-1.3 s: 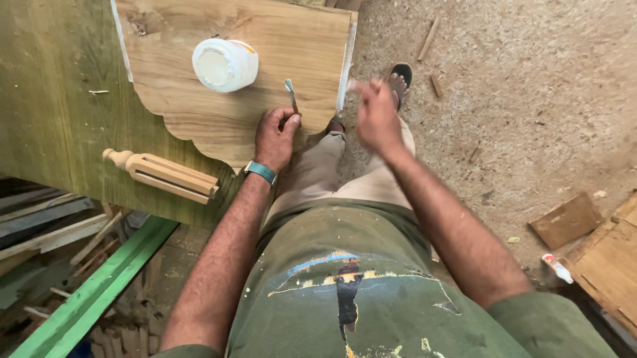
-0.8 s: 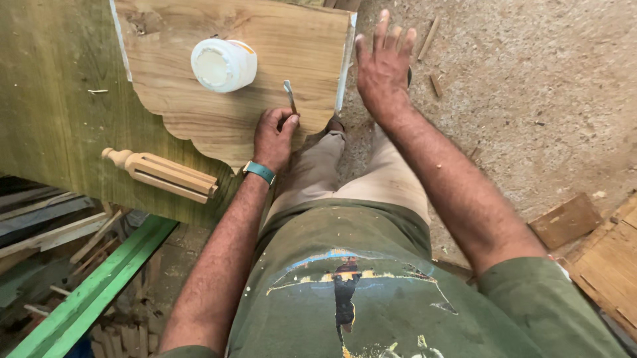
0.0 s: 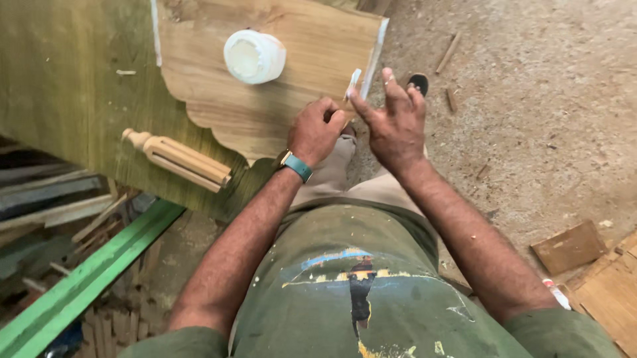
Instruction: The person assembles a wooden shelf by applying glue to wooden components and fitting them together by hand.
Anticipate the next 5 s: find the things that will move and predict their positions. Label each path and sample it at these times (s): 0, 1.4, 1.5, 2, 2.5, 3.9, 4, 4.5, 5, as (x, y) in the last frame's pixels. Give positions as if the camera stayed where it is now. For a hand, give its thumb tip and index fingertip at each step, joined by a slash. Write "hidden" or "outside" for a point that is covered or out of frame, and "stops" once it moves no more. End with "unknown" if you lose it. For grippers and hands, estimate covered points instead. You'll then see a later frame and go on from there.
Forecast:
thin glue applicator stick: (351, 87) (319, 87) stops
left hand: (340, 114)/(335, 118) (318, 109)/(314, 109) stops
right hand: (377, 109)/(353, 91) (400, 55)/(380, 44) (406, 50)/(382, 32) (379, 78)/(375, 39) (373, 108)/(363, 76) (395, 77)/(379, 43) (384, 107)/(372, 76) (391, 79)/(377, 48) (357, 145)/(353, 117)

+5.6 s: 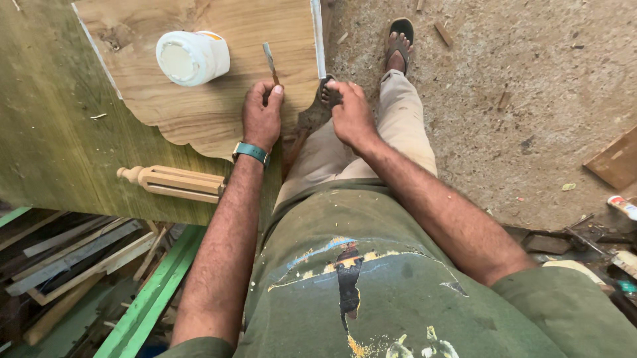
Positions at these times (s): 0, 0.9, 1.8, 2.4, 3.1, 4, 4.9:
white plastic glue jar: (192, 58) (192, 58) (192, 58) (194, 55) outside outside outside
thin glue applicator stick: (271, 64) (275, 60) outside outside outside outside outside
left hand: (279, 86)/(280, 92) (281, 86)/(278, 86) outside (231, 48)/(155, 91) outside unknown
right hand: (339, 106)/(328, 82) (324, 89)/(319, 61) outside outside outside outside outside

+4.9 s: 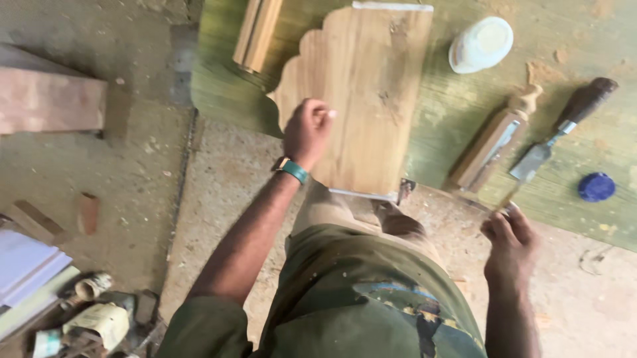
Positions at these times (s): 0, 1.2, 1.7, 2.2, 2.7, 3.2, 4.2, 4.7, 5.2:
thin glue applicator stick: (513, 193) (422, 180) (412, 175) (409, 182) (410, 179) (413, 187) (418, 202) (547, 272) (544, 271)
slotted wooden post with turned finial: (258, 32) (258, 32) (262, 8) (270, 17) (257, 10) (266, 10) (318, 59) (313, 68) (313, 68)
left hand: (333, 111)/(322, 106) (256, 42)/(238, 39) (289, 66)/(264, 37) (278, 59)/(265, 43) (263, 49)/(245, 35) (276, 51)/(265, 46) (314, 103)/(286, 63) (490, 188)/(474, 153) (483, 178)/(457, 140)
right hand: (497, 214)/(500, 203) (407, 200)/(418, 187) (399, 196)/(411, 184) (397, 202)/(409, 190) (397, 199)/(410, 187) (398, 209)/(404, 197) (416, 220)/(414, 216) (529, 290)/(528, 282) (534, 291)/(533, 284)

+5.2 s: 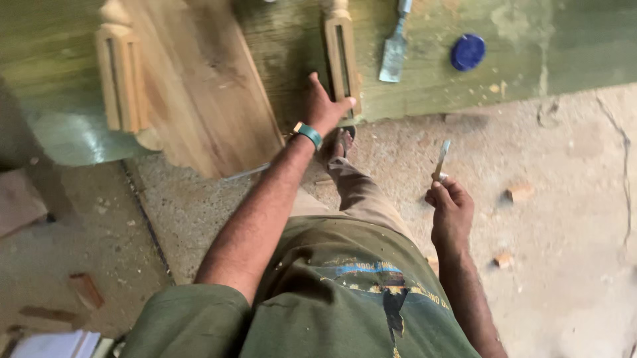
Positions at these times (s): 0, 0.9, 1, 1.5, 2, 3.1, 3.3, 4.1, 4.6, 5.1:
white plastic glue jar: outside outside outside outside outside (121, 29) (175, 40) (256, 30) (271, 35) (263, 44)
thin glue applicator stick: (441, 161) (346, 132) (333, 146) (338, 158) (339, 75) (191, 59) (234, 67) (293, 38) (318, 32) (308, 41)
slotted wooden post with turned finial: (120, 68) (120, 68) (120, 68) (120, 68) (120, 68) (120, 68) (120, 68) (120, 68) (120, 68) (125, 49)
slotted wooden post with turned finial: (341, 56) (329, 50) stops
left hand: (353, 97)/(315, 70) (164, 111)/(148, 100) (168, 96)/(153, 81) (275, 18)/outside (249, 1)/outside (157, 56)/outside (206, 72)/outside (278, 70)/outside (289, 61)/(249, 10) (152, 70)/(82, 51)
right hand: (438, 184)/(437, 178) (354, 163)/(351, 157) (336, 175)/(334, 173) (347, 185)/(349, 179) (366, 105)/(368, 105) (228, 82)/(221, 68) (277, 93)/(271, 78) (315, 81)/(319, 64) (330, 64)/(319, 66) (315, 68)/(310, 70)

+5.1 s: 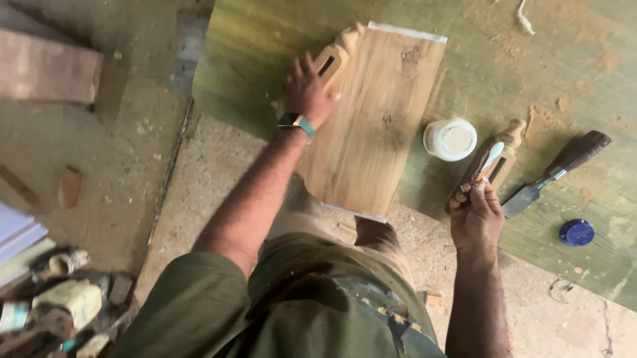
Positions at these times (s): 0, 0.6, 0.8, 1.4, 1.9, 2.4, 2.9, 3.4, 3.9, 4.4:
thin glue applicator stick: (490, 162) (392, 117) (345, 98) (301, 87) (291, 77) (278, 65) (264, 52) (256, 74) (274, 73) (285, 113)
slotted wooden post with turned finial: (328, 66) (346, 90) (334, 92) (307, 89) (298, 84) (257, 77) (283, 58) (281, 60) (300, 67) (301, 61)
left hand: (336, 93)/(305, 53) (323, 69)/(355, 74) (312, 74)/(343, 79) (288, 81)/(313, 74) (290, 126)/(275, 40) (217, 64)/(288, 43) (254, 42)/(297, 57) (248, 35)/(306, 58) (266, 54)/(312, 69) (266, 45)/(315, 51)
right hand: (480, 183)/(476, 182) (398, 154)/(397, 147) (354, 131)/(358, 124) (300, 133)/(301, 112) (343, 132)/(348, 117) (326, 114)/(324, 105) (264, 116)/(266, 91) (264, 135)/(269, 124) (278, 120)/(286, 108) (281, 159)/(288, 137)

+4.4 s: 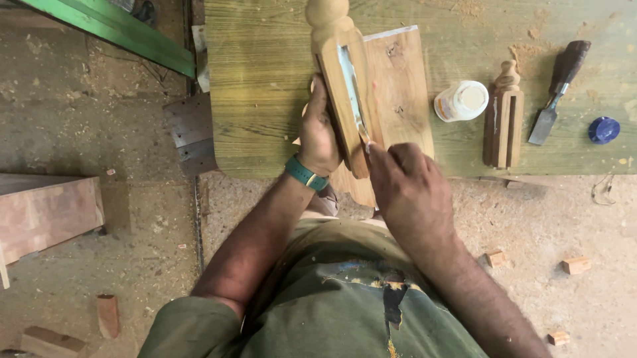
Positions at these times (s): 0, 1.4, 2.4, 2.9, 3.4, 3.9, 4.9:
thin glue applicator stick: (360, 127) (483, 98) (489, 119) (487, 115) (394, 118) (411, 170) (405, 184)
slotted wooden post with turned finial: (343, 85) (326, 92) (347, 89) (355, 87) (356, 95) (348, 94) (333, 92)
left hand: (312, 84)/(350, 72) (294, 96)/(328, 65) (314, 88)/(346, 64) (320, 82)/(358, 64) (321, 91)/(348, 78) (313, 90)/(353, 78) (293, 86)/(339, 70)
right hand: (372, 167)/(372, 145) (496, 102)/(492, 101) (509, 137)/(508, 128) (509, 141)/(505, 130) (431, 145)/(426, 132) (438, 192)/(430, 177) (445, 213)/(444, 201)

